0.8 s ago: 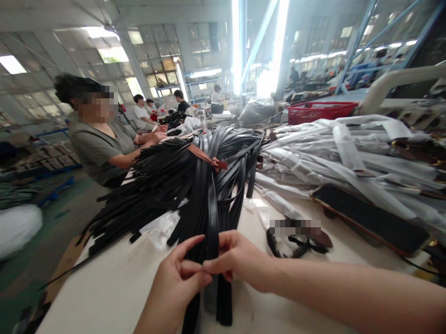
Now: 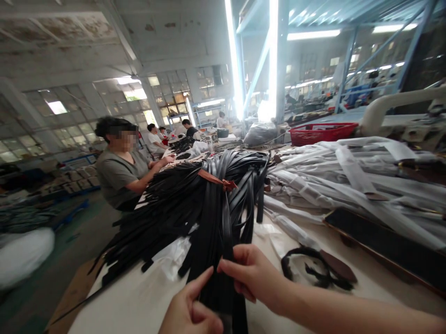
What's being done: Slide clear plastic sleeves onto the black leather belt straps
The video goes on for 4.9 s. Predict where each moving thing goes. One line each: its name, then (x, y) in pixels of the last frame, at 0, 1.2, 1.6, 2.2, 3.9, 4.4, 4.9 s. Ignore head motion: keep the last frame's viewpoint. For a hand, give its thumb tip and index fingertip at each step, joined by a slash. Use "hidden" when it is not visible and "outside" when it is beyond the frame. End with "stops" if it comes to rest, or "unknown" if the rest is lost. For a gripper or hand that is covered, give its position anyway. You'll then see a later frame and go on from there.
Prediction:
black leather belt strap: (227, 243) (225, 253) (228, 254) (237, 251) hidden hidden hidden
right hand: (218, 260)/(226, 273) (221, 264)/(234, 271) (219, 257)/(234, 267) (219, 285)/(222, 293) outside unknown

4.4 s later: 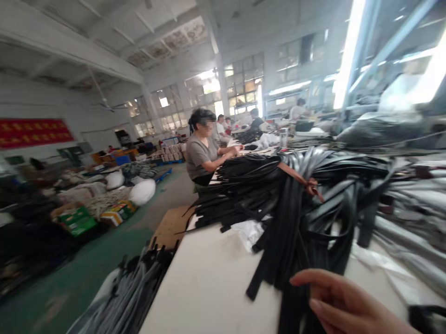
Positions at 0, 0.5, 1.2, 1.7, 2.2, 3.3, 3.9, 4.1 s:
clear plastic sleeve: hidden hidden hidden hidden (319, 281) (253, 269) (270, 269) (270, 274)
black leather belt strap: hidden hidden hidden hidden hidden hidden (304, 249) (317, 259)

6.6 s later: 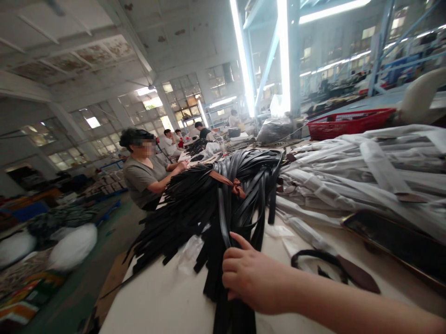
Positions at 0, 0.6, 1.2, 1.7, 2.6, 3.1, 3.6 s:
clear plastic sleeve: hidden hidden outside (210, 327) outside hidden hidden
black leather belt strap: (226, 239) (220, 310) (219, 298) (217, 284) (215, 328) hidden hidden
right hand: (224, 312)/(233, 305) (232, 296)/(239, 294) (238, 256)/(239, 264) (237, 217)/(240, 243) (226, 258)/(231, 268) unknown

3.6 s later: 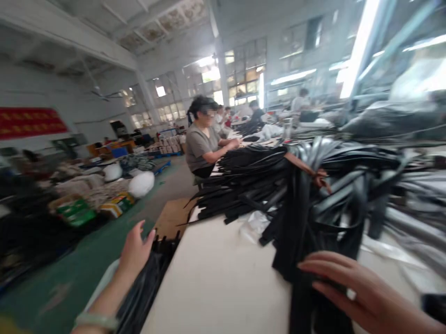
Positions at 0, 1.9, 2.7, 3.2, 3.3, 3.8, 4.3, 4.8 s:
clear plastic sleeve: hidden (313, 304) (298, 262) (284, 261) (290, 262) (295, 264) (284, 269) (286, 278)
left hand: (157, 231)/(153, 223) (294, 284)/(296, 288) (263, 220)/(273, 222) (277, 230)/(269, 231) (280, 233)/(270, 231) (291, 242)/(271, 223) (293, 254)/(271, 236) (289, 246)/(279, 248)

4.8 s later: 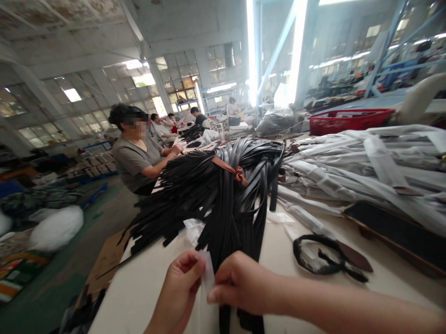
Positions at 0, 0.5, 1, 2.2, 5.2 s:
clear plastic sleeve: (207, 292) (196, 304) (192, 307) (197, 273) hidden
black leather belt strap: hidden (252, 214) (298, 192) (294, 232) (213, 262)
left hand: (207, 258)/(203, 262) (207, 256)/(200, 251) (203, 250)/(197, 246) (201, 255)/(197, 249) unknown
right hand: (212, 283)/(228, 292) (249, 224)/(248, 220) (283, 207)/(280, 206) (235, 249)/(239, 254) (221, 261)/(226, 264)

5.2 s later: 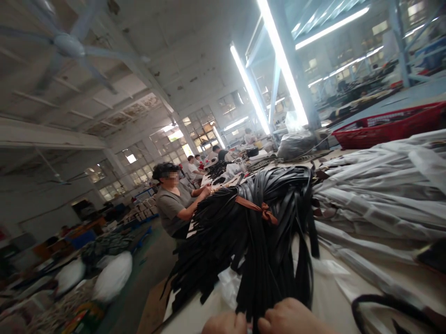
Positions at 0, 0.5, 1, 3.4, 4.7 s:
black leather belt strap: (255, 327) (255, 333) (257, 311) hidden hidden
right hand: (265, 326)/(271, 332) (264, 325)/outside (269, 319)/(276, 318) outside/(242, 317) (239, 304)/(231, 278)

